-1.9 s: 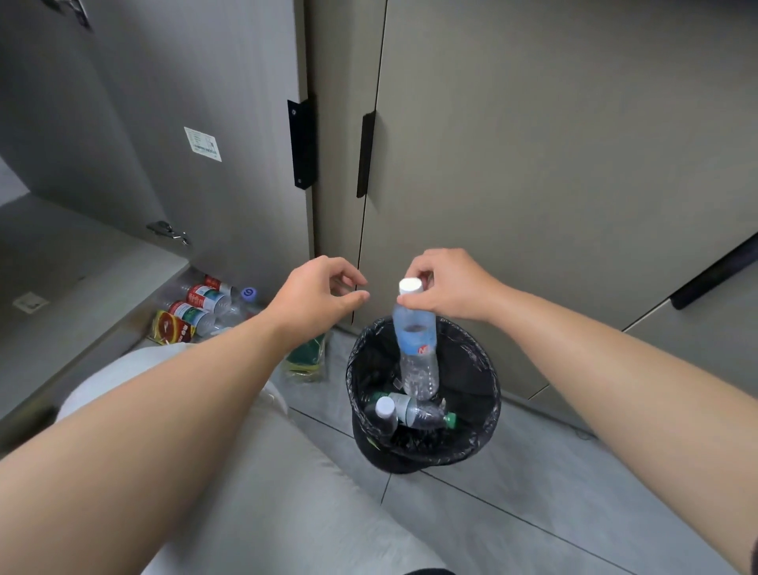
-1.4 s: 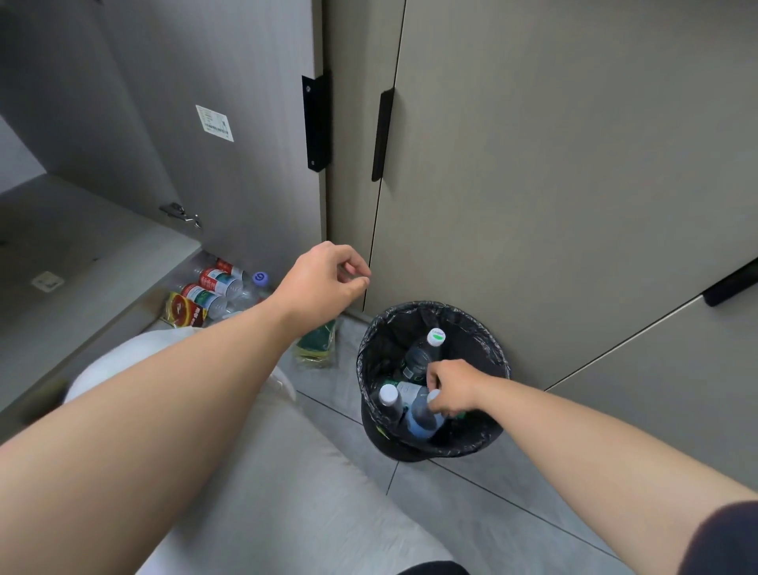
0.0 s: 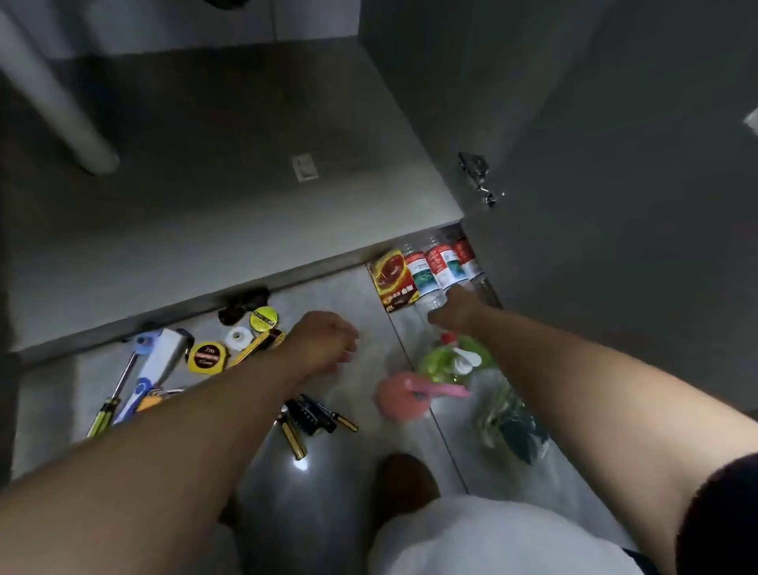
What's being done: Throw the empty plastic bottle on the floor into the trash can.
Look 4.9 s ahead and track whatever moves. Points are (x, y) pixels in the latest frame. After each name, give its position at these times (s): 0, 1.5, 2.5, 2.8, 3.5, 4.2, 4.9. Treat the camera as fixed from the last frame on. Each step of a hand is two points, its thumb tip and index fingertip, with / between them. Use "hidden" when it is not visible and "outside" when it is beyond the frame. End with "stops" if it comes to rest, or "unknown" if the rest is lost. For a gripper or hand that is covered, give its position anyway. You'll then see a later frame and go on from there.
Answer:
red-label plastic bottle with red cap: (420, 275) (357, 317) (533, 350) (671, 496) (675, 486) (695, 487) (675, 486)
red-label plastic bottle with red cap: (445, 266) (427, 280) outside outside outside outside outside
left hand: (352, 333)/(356, 340) (347, 318)/(346, 318) (716, 512)/(611, 440) outside outside outside outside
right hand: (429, 318)/(447, 303) (410, 288)/(437, 289) outside outside outside outside outside

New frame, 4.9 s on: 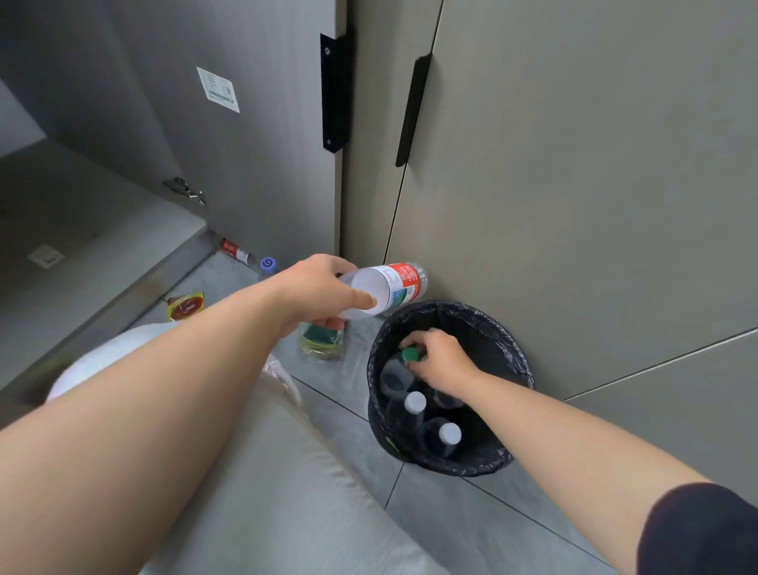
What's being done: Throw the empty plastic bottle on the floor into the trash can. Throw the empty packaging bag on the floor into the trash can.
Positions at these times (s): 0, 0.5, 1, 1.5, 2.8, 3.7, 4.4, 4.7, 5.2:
red-label plastic bottle with red cap: (377, 290) (389, 280) (427, 314) (434, 379) hidden hidden hidden hidden hidden
red-label plastic bottle with red cap: (237, 253) (237, 253) (237, 253) (237, 253) (237, 253) (230, 270) (142, 344) (131, 356) (134, 311)
red and yellow empty package: (186, 306) (186, 306) (186, 306) (186, 306) (186, 306) (186, 306) (186, 306) (182, 322) (187, 290)
left hand: (374, 296)/(363, 273) (390, 273)/(363, 246) (419, 273)/(406, 256) (380, 289)/(383, 294) (143, 336)/(149, 340) (153, 330)/(156, 325) (142, 339)/(147, 339) (135, 357)/(141, 355) (130, 325)/(148, 313)
right hand: (412, 365)/(400, 351) (448, 325)/(442, 303) (403, 309)/(410, 256) (433, 383)/(438, 353) (191, 283)/(196, 285) (223, 290)/(241, 258) (176, 318)/(186, 316) (181, 324)/(178, 297) (166, 298)/(185, 264)

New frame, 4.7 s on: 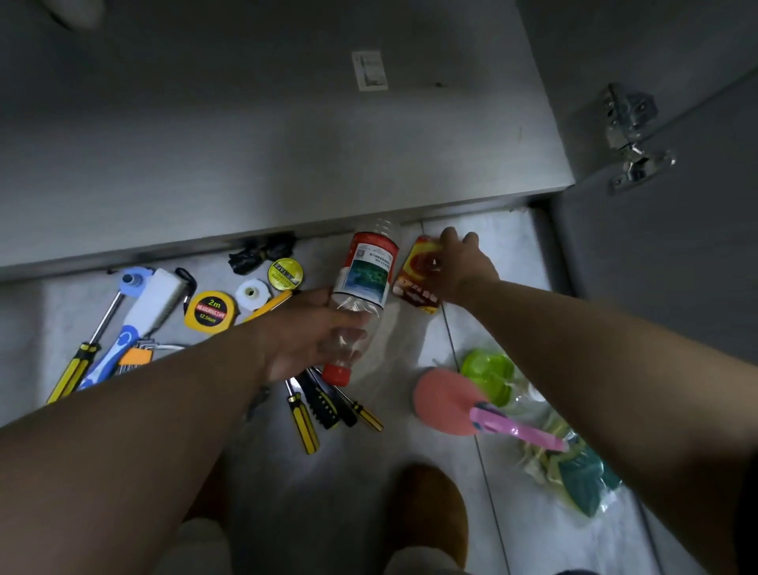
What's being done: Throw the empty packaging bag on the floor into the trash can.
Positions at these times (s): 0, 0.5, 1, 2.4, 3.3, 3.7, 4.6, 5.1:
red-label plastic bottle with red cap: (360, 296) (446, 297) hidden outside outside stops
red and yellow empty package: (420, 274) (491, 279) hidden outside outside outside outside outside
left hand: (372, 321)/(370, 306) (451, 355)/(461, 317) unknown
right hand: (420, 282)/(442, 242) (466, 274)/(518, 239) unknown

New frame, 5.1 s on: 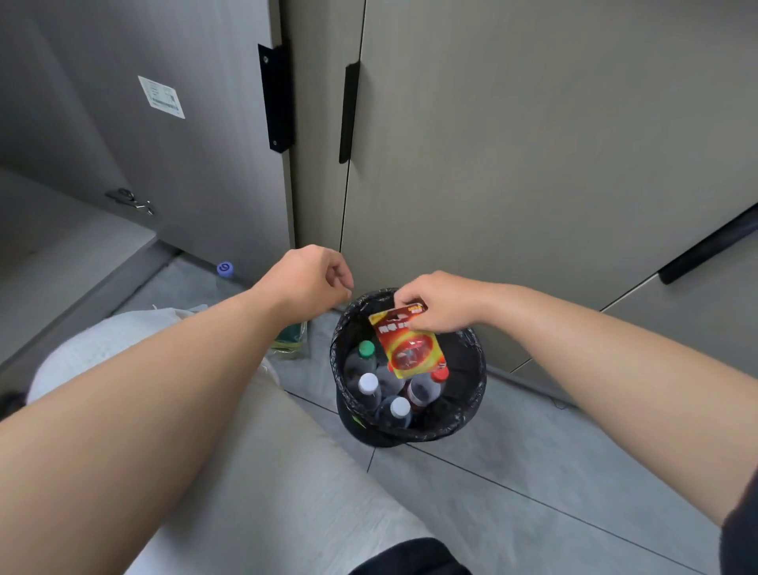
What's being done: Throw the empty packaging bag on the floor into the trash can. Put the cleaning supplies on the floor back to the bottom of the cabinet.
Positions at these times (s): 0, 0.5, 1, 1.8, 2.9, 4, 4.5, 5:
red and yellow empty package: (407, 343) (431, 400) hidden hidden hidden hidden hidden hidden
clear bag of green and yellow sponges: (288, 339) (288, 339) (288, 339) (282, 325) (267, 339) stops
pink spray bottle: hidden hidden hidden (169, 349) (142, 338) (143, 342) (151, 340) (165, 330)
blue-capped bottle of green liquid: (225, 276) (225, 276) (225, 276) (225, 276) (207, 287) (115, 286) stops
green soap bottle with white pump: hidden hidden (220, 331) (220, 331) (220, 331) (216, 333) (165, 262) (166, 262)
left hand: (342, 290)/(348, 291) (333, 286)/(339, 292) (187, 250)/(187, 256) (168, 336)/(161, 324) (130, 319)/(134, 318) (131, 332)/(122, 334) (131, 332)/(125, 332) (142, 323)/(141, 318)
right hand: (408, 319)/(410, 320) (453, 376)/(436, 384) (320, 298)/(311, 306) (274, 315)/(306, 320) (211, 266)/(207, 264) (202, 310)/(194, 312) (151, 242)/(148, 242) (165, 300)/(140, 291)

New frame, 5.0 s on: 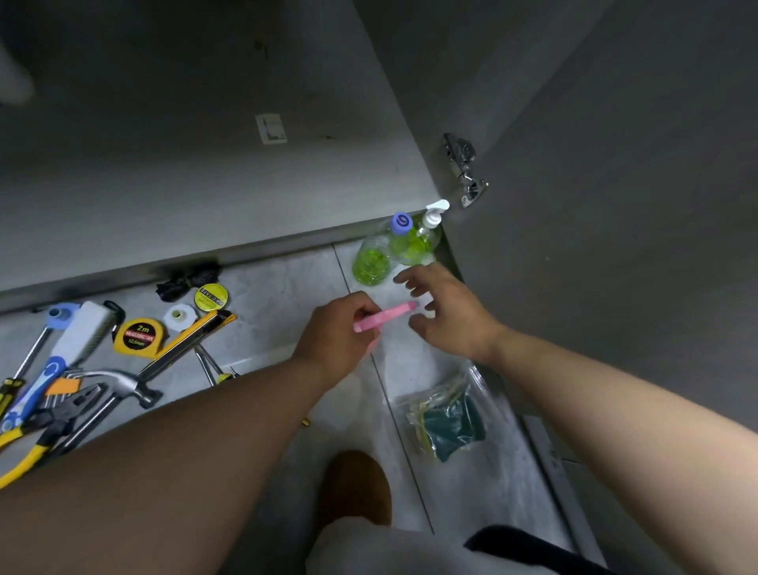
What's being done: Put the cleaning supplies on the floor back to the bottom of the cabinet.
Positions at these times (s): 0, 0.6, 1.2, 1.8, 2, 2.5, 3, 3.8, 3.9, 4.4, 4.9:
clear bag of green and yellow sponges: (448, 421) (448, 421) (448, 421) (444, 416) (439, 417) (413, 408) (381, 384) (373, 379) (376, 381) (402, 363) (454, 346)
pink spray bottle: (374, 328) (437, 283) (439, 274) stops
blue-capped bottle of green liquid: (379, 254) (379, 254) (385, 244) (392, 242) stops
left hand: (376, 328)/(379, 321) (368, 330)/(373, 316) (392, 276)/(360, 225) (379, 283)/(360, 240) (378, 324)/(382, 320) (419, 408)/(408, 381) (381, 363)/(362, 352) (362, 324)/(357, 326) (382, 312)/(352, 326) (421, 341)/(406, 351) (389, 332)/(381, 338)
right hand: (414, 318)/(400, 285) (455, 253)/(478, 272) (468, 276)/(496, 266) (482, 389)/(493, 415) (467, 392)/(503, 427) (416, 389)/(414, 391) (396, 363)/(391, 358) (375, 361)/(384, 345) (378, 364)/(382, 349) (420, 348)/(394, 352) (465, 331)/(447, 337)

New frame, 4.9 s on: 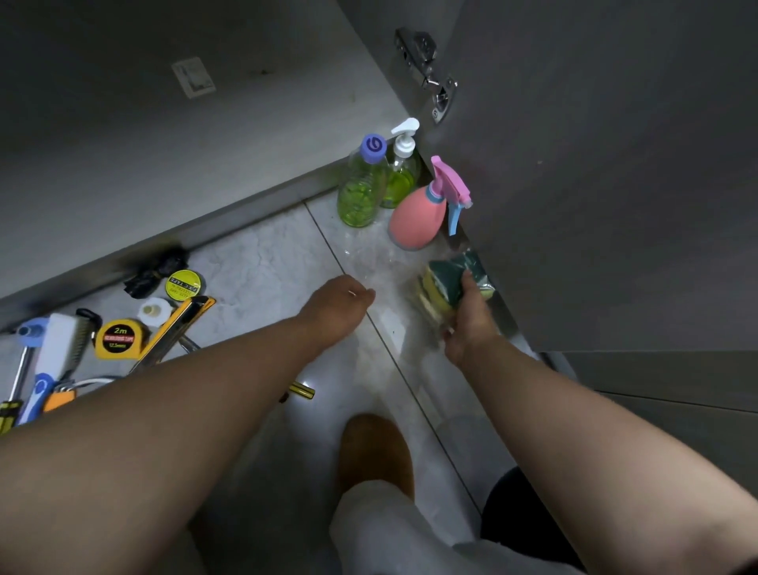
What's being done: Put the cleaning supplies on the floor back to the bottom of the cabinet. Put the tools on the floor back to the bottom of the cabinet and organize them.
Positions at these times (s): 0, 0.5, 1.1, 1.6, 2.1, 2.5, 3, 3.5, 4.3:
clear bag of green and yellow sponges: (454, 288) (448, 263) stops
left hand: (373, 288)/(368, 295) (225, 306)/(230, 293) (125, 419)/(138, 402) (154, 432)/(160, 388) (166, 378)/(167, 375) outside outside outside (46, 398)/(31, 370)
right hand: (461, 270)/(444, 280) (415, 279)/(406, 309) (244, 337)/(265, 318) (232, 395)/(246, 368) (216, 340)/(235, 323) (53, 388)/(97, 366) (56, 459)/(83, 461) (136, 398)/(153, 389) (175, 309)/(141, 262)

